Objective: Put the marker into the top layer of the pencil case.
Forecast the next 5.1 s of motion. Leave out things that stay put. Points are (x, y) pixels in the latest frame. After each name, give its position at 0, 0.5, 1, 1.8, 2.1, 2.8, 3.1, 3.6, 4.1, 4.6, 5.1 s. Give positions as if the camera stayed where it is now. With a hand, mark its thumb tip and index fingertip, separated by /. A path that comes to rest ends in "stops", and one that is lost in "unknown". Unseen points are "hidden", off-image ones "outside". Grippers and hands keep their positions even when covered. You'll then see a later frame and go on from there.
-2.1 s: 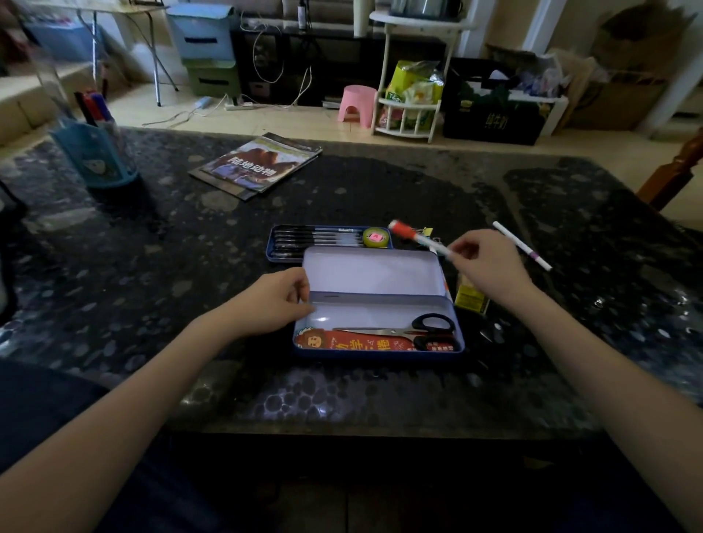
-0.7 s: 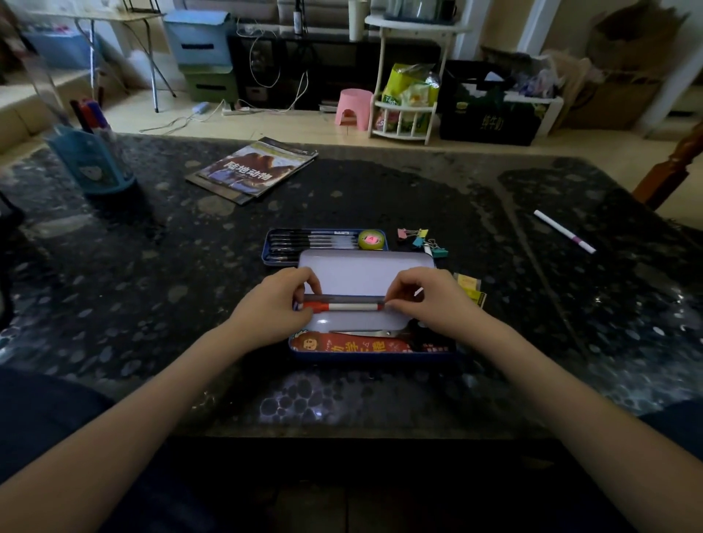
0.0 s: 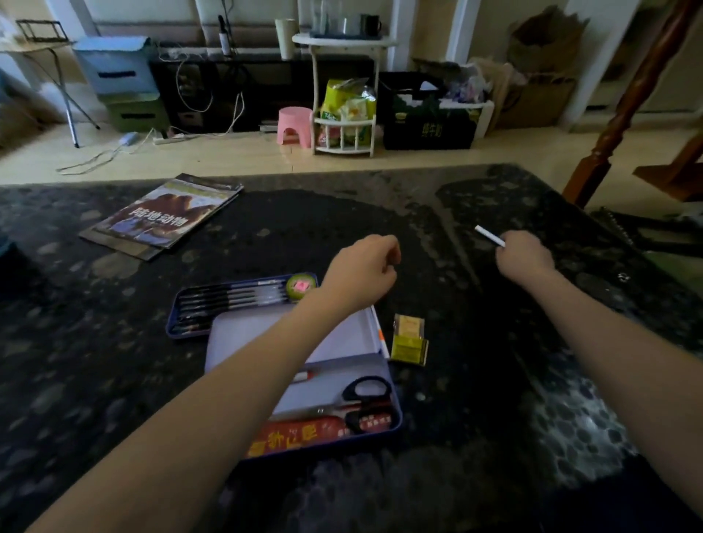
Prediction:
white marker with purple band: (497, 240) (449, 238) (286, 348) (238, 407) (193, 373) (223, 415) (225, 435) (225, 425) (215, 439) stops
left hand: (392, 266)/(396, 257) (405, 268)/(414, 242) (291, 325)/(299, 323) (265, 400)/(272, 385) (277, 366)/(278, 360) (231, 386)/(226, 379) (234, 399)/(224, 397) (225, 399)/(221, 382) (225, 374)/(210, 369) (236, 413)/(212, 382) (240, 395)/(210, 386)
right hand: (504, 248)/(503, 246) (467, 258)/(454, 229) (337, 319)/(319, 307) (303, 366)/(299, 344) (284, 381)/(281, 359) (315, 380)/(312, 355) (307, 401)/(324, 395) (311, 383)/(311, 382) (369, 295)/(366, 293) (370, 288)/(359, 271) (372, 321)/(385, 312)

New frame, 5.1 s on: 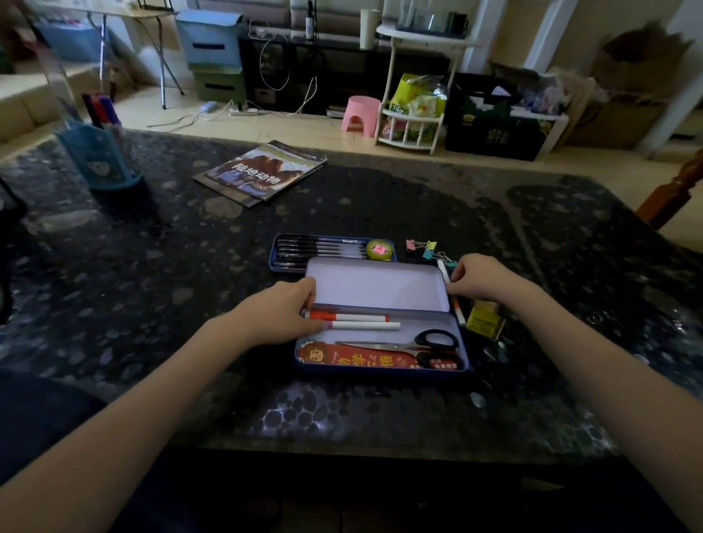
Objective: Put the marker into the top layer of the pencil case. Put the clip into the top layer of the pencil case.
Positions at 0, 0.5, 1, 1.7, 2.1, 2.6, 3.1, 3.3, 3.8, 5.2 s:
white marker with orange band: (451, 292) (421, 270) (344, 325) (342, 300) (345, 317) (341, 335) stops
teal green binder clip: (450, 264) (450, 264) (450, 264) (450, 264) (450, 264) (450, 264) (451, 263) (451, 263) (454, 252) (330, 356)
left hand: (331, 322)/(311, 308) (322, 322)/(311, 308) (315, 321)/(311, 308) (328, 309)/(322, 301) (330, 323)/(331, 320) (325, 331)/(324, 324) (331, 325)/(325, 317) (332, 322)/(329, 318) (334, 312)/(331, 309) (329, 344)/(327, 334)
right hand: (440, 290)/(453, 285) (420, 271)/(421, 265) (363, 324)/(360, 316) (341, 304)/(340, 298) (356, 313)/(362, 309) (368, 332)/(370, 330) (437, 264)/(435, 252) (445, 266)/(449, 249) (447, 255)/(448, 237) (435, 236)/(426, 216)

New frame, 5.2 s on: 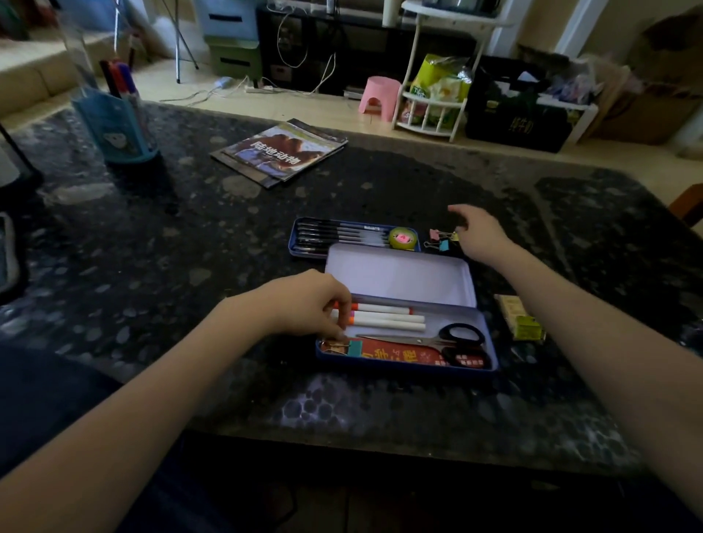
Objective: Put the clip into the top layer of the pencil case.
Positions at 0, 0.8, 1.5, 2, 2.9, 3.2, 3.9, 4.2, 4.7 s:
yellow binder clip: (455, 235) (391, 262) (336, 337) (328, 347) (327, 341) stops
light blue binder clip: (443, 245) (443, 245) (443, 245) (443, 245) (442, 246) (446, 247) (422, 321) (409, 336) (382, 349)
left hand: (351, 335)/(349, 324) (371, 288)/(370, 270) (349, 326)/(353, 325) (339, 340)/(341, 336) (344, 321)/(347, 319) (349, 317)/(350, 315) (341, 348)/(352, 337) (343, 347)/(349, 342) (353, 333)/(352, 328)
right hand: (462, 227)/(452, 205) (394, 252)/(402, 248) (355, 328)/(356, 332) (349, 347)/(354, 341) (443, 244)/(442, 231) (445, 248)/(448, 238) (414, 305)/(411, 306) (404, 322)/(399, 316) (388, 345)/(393, 339)

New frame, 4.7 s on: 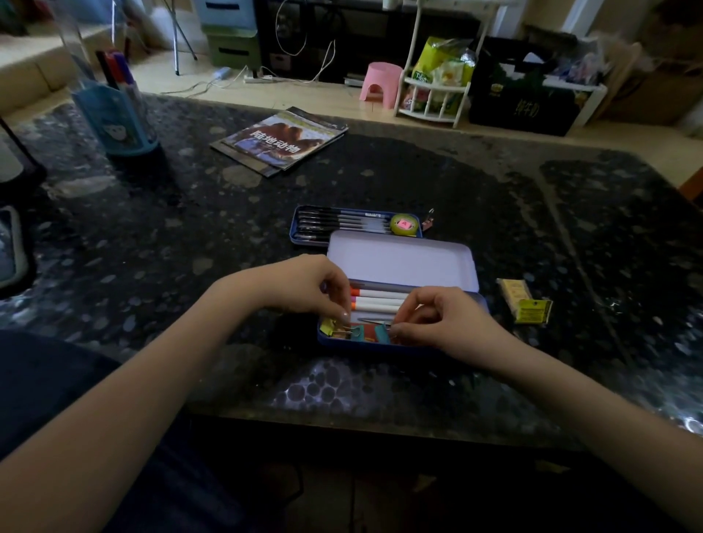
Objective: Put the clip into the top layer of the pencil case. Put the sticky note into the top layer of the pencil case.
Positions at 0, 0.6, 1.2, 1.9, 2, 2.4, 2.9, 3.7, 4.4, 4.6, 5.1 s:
pink binder clip: (427, 222) (427, 222) (427, 222) (441, 210) (446, 212) (412, 306) (414, 318) (392, 332) (403, 338) stops
yellow sticky note packet: (524, 301) (524, 301) (524, 301) (524, 301) (524, 301) (524, 301) (524, 301) (524, 301) (524, 301) (524, 301) (536, 313)
left hand: (354, 318)/(353, 314) (347, 324)/(349, 319) (354, 305)/(350, 307) (354, 307)/(352, 304) (354, 297)/(351, 297) (391, 300)/(393, 291) (388, 309)/(393, 306) (375, 324)/(388, 316) (376, 324)/(390, 311) (376, 313)/(386, 301) (360, 297)/(369, 290)
right hand: (389, 329)/(394, 324) (384, 330)/(381, 331) (443, 211)/(434, 198) (448, 206)/(441, 201) (451, 208)/(444, 203) (412, 310)/(417, 285) (407, 302)/(422, 302) (395, 325)/(401, 327) (430, 281)/(429, 279) (531, 285)/(510, 252) (511, 329)/(516, 293)

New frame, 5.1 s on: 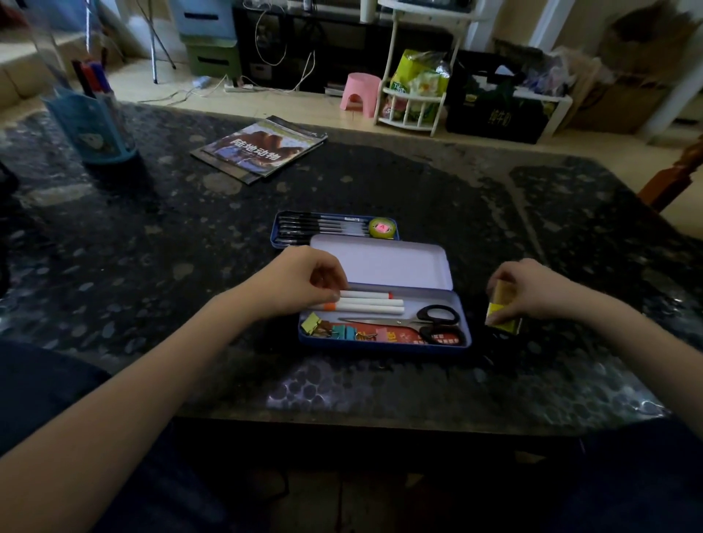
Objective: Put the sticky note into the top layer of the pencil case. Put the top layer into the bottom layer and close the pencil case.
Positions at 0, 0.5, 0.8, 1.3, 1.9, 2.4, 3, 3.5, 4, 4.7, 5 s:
yellow sticky note packet: (504, 307) (400, 296) (367, 284) (354, 298) (351, 311) stops
blue pencil case tray with pens: (335, 227) (335, 227) (335, 227) (335, 227) (335, 227) (335, 227) (335, 227) (335, 227) (334, 227) (348, 211) (359, 204)
left hand: (340, 297)/(348, 290) (349, 283)/(356, 274) (348, 286)/(367, 272) (340, 295)/(337, 280) (340, 312)/(335, 300) (343, 317)/(347, 304) (337, 313)/(349, 296) (329, 285)/(339, 276) (291, 258)/(290, 217) (319, 228)/(314, 193) (331, 217)/(324, 181)
right hand: (484, 324)/(488, 290) (413, 282)/(411, 285) (385, 277)/(380, 273) (375, 314)/(364, 288) (370, 318)/(359, 304) (368, 320)/(357, 311) (380, 307)/(360, 295) (374, 224)/(363, 202) (372, 237)/(360, 211) (369, 236)/(372, 189) (383, 232)/(388, 179)

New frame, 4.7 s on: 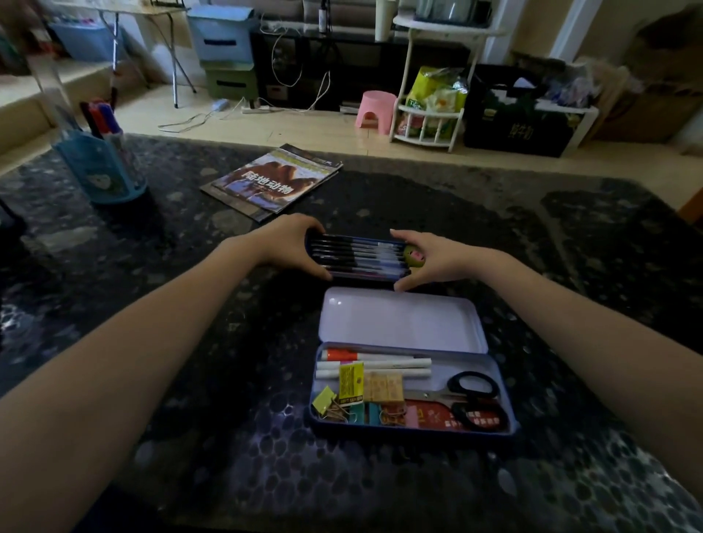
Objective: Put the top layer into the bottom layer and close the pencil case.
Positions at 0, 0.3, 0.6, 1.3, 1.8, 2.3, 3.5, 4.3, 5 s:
blue pencil case tray with pens: (366, 256) (378, 248) (399, 297) (405, 386) (405, 388) (412, 359) stops
left hand: (333, 275)/(327, 233) (346, 264)/(338, 221) (349, 319)/(353, 260) (348, 433)/(347, 331) (345, 434)/(350, 338) (366, 404)/(356, 310) (362, 400)/(358, 306) (335, 327)/(349, 316) (332, 331)/(339, 326)
right hand: (389, 283)/(391, 227) (404, 278)/(409, 216) (434, 340)/(441, 265) (442, 440)/(447, 337) (447, 437)/(439, 342) (454, 389)/(442, 317) (451, 335)/(451, 335) stops

